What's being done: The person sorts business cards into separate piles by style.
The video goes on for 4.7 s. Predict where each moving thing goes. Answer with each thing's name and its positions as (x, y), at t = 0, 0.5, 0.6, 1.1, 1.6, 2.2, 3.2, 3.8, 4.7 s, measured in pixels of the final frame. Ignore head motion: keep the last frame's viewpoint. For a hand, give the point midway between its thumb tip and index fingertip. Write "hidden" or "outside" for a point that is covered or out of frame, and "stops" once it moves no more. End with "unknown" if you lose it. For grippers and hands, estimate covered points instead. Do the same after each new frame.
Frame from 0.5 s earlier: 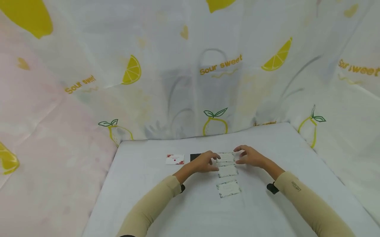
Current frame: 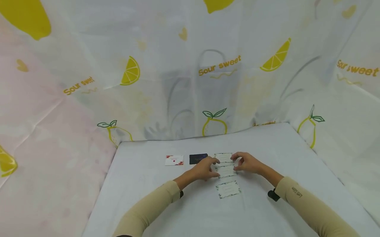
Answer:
white business card with green leafy border: (226, 171) (227, 171) (226, 171) (226, 172) (226, 172) (225, 168) (225, 165) (225, 161) (225, 155)
left hand: (217, 170) (219, 173) (218, 173) (216, 175) (216, 174) (217, 169) (217, 166) (217, 162) (216, 156)
right hand: (230, 165) (229, 170) (228, 171) (227, 172) (227, 172) (227, 164) (226, 167) (226, 162) (226, 155)

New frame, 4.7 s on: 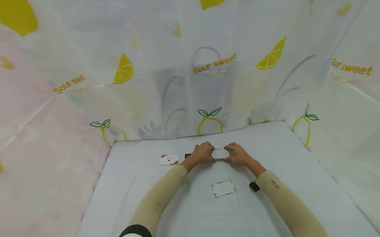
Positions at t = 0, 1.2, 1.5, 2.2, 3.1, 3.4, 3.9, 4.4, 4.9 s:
left hand: (212, 155) (212, 158) (212, 158) (212, 157) (212, 160) (213, 170) (216, 185) (216, 189) (216, 191)
right hand: (221, 154) (222, 156) (222, 156) (222, 156) (226, 161) (225, 166) (225, 174) (223, 180) (224, 186)

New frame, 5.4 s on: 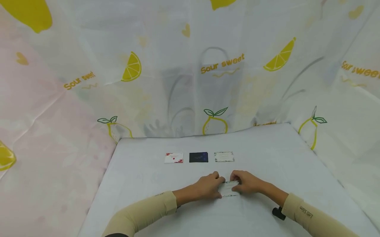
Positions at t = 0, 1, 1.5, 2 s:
white business card with green leafy border: (229, 189) (226, 176) (225, 171) (224, 164)
left hand: (221, 190) (217, 177) (217, 171) (216, 164)
right hand: (229, 186) (227, 178) (227, 173) (226, 166)

